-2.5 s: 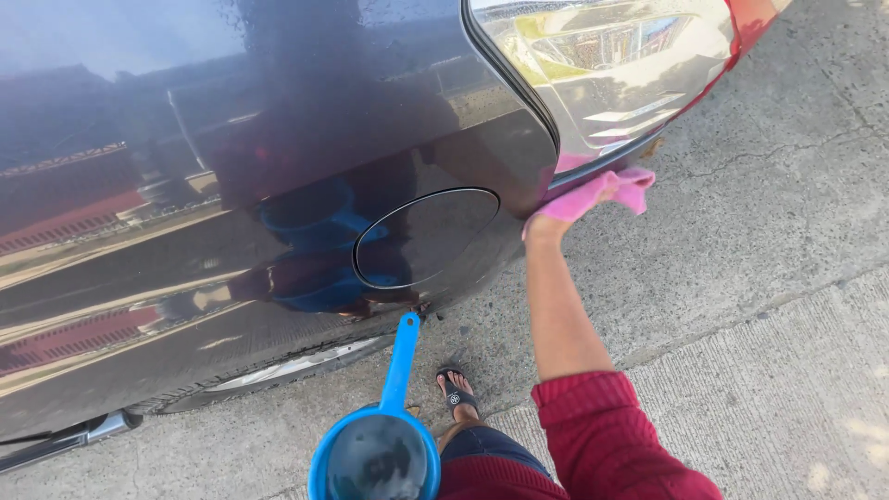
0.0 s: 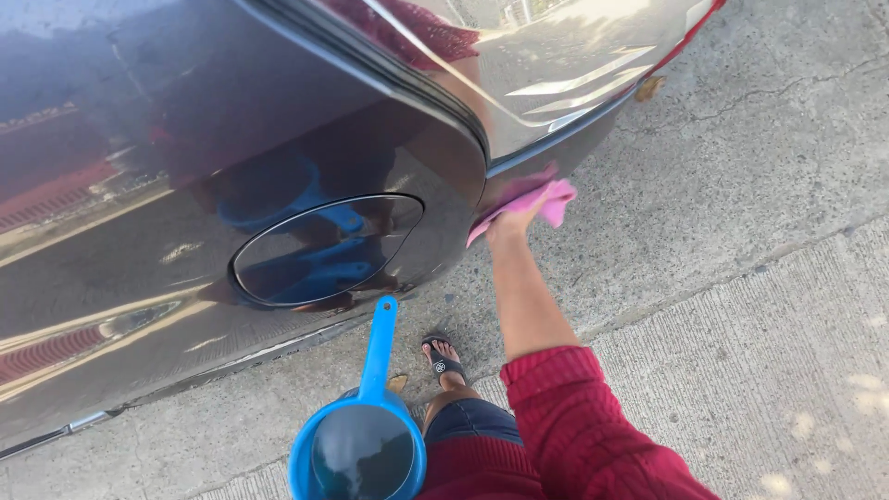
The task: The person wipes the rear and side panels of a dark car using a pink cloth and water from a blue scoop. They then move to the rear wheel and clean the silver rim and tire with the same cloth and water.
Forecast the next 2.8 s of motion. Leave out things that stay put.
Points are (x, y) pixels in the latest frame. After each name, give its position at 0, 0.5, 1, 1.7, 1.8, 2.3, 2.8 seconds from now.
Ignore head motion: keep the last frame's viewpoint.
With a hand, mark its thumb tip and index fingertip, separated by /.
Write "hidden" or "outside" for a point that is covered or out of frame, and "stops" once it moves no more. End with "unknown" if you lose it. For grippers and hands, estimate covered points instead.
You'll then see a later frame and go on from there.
blue plastic scoop: hidden hidden (363, 456) (360, 485) (358, 490) outside outside
pink cloth: (535, 204) (486, 228) (428, 289) (424, 293) (395, 334) (395, 277) (149, 293)
right hand: (571, 199)/(548, 181) (528, 215)/(467, 213) (448, 262)/(431, 309) (408, 293)/(414, 290) (388, 325)/(393, 325) (407, 316)/(385, 294) (180, 341)/(125, 308)

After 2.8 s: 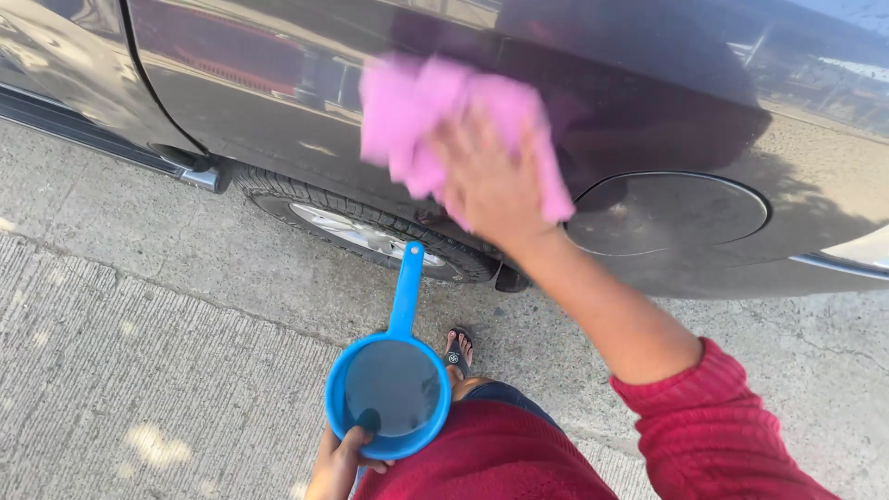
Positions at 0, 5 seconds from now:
blue plastic scoop: (389, 392) (271, 305)
left hand: (366, 434)/(365, 428) (219, 335)/(250, 317)

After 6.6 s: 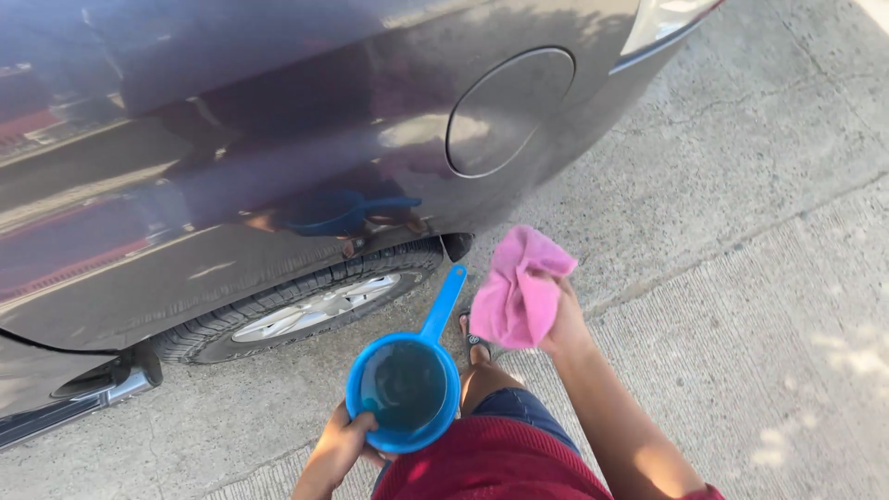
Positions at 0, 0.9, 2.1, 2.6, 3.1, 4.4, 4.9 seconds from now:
blue plastic scoop: (403, 389) (520, 372) (684, 363) (616, 370) (588, 385) (541, 401) (507, 419)
pink cloth: (521, 287) (504, 349) (646, 386) (586, 381) (565, 378) hidden (487, 419)
left hand: (373, 424)/(376, 409) (497, 406)/(496, 394) (672, 375)/(648, 385) (608, 397)/(568, 369) (572, 414)/(534, 375) (518, 433)/(502, 410) (490, 458)/(456, 414)
right hand: (519, 275)/(515, 266) (522, 405)/(497, 367) (655, 394)/(638, 369) (593, 387)/(589, 377) (555, 399)/(557, 374) (540, 401)/(537, 395) (488, 423)/(492, 408)

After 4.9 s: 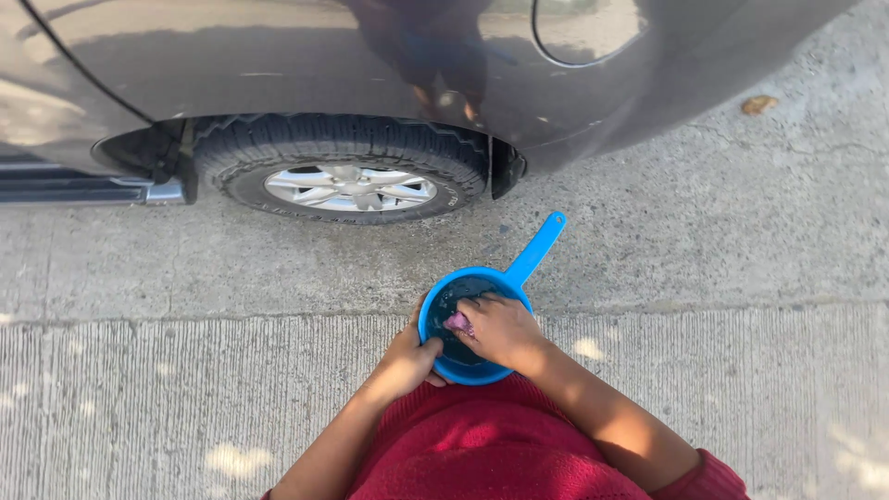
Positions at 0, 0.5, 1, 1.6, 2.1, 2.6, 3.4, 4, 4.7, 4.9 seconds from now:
blue plastic scoop: (475, 322) (464, 324) (484, 320) (520, 326) (533, 352) (563, 350) (652, 349) (624, 325) (600, 333) (602, 333)
pink cloth: (457, 324) (452, 327) (467, 322) (504, 328) (538, 344) (572, 343) (621, 341) (637, 311) (570, 346) (567, 337)
left hand: (443, 345)/(429, 302) (438, 358)/(411, 315) (461, 348)/(452, 331) (491, 343)/(477, 296) (501, 362)/(495, 314) (536, 357)/(521, 326) (629, 365)/(606, 336) (598, 330)/(581, 308) (573, 340)/(554, 312) (576, 335)/(561, 320)
right hand: (456, 327)/(467, 317) (462, 327)/(434, 321) (453, 321)/(471, 325) (490, 337)/(493, 325) (537, 367)/(530, 353) (541, 375)/(545, 332) (621, 349)/(625, 325) (628, 328)/(631, 287) (565, 356)/(570, 327) (567, 336)/(554, 307)

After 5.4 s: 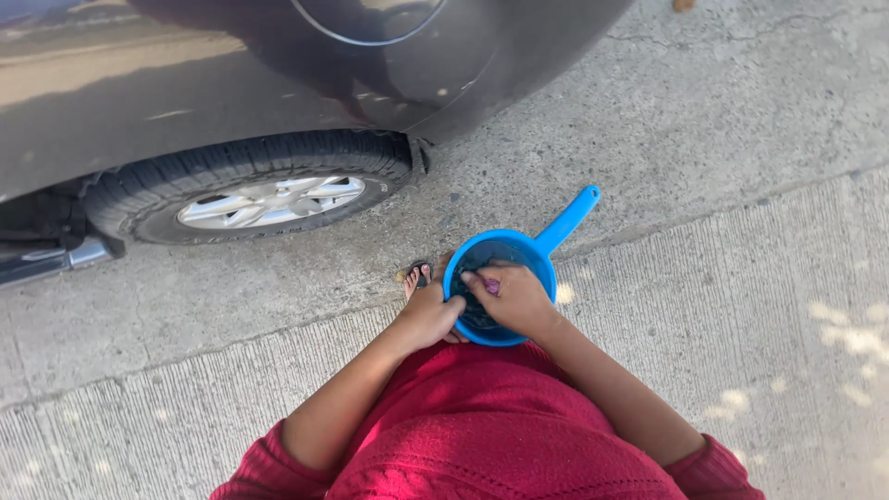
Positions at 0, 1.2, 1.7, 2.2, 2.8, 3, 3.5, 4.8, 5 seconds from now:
blue plastic scoop: (500, 285) (463, 275) (504, 280) (583, 302) (751, 318) (778, 306) outside outside outside
pink cloth: (490, 286) (466, 286) (487, 294) (560, 303) (713, 323) (753, 303) (849, 221) outside outside
left hand: (463, 300)/(456, 281) (436, 310)/(413, 264) (470, 295)/(463, 278) (554, 303)/(550, 265) (734, 310)/(707, 308) (770, 291)/(738, 280) (886, 184)/(861, 167) outside outside
right hand: (467, 277)/(479, 292) (473, 302)/(451, 262) (492, 306)/(475, 269) (556, 299)/(555, 292) (714, 301)/(702, 317) (747, 291)/(749, 290) (833, 232)/(871, 212) outside outside

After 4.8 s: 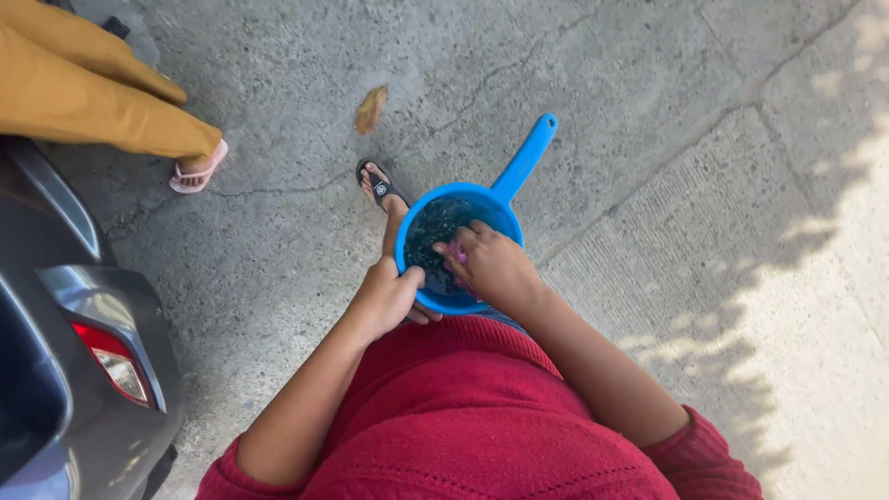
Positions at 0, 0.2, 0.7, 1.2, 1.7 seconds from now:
blue plastic scoop: (458, 246) (448, 153) outside outside outside
pink cloth: (460, 257) (450, 161) outside outside outside
left hand: (417, 270)/(396, 204) (402, 170)/(385, 114) outside outside outside
right hand: (443, 246)/(457, 239) (427, 155)/(445, 150) (379, 3)/outside outside outside

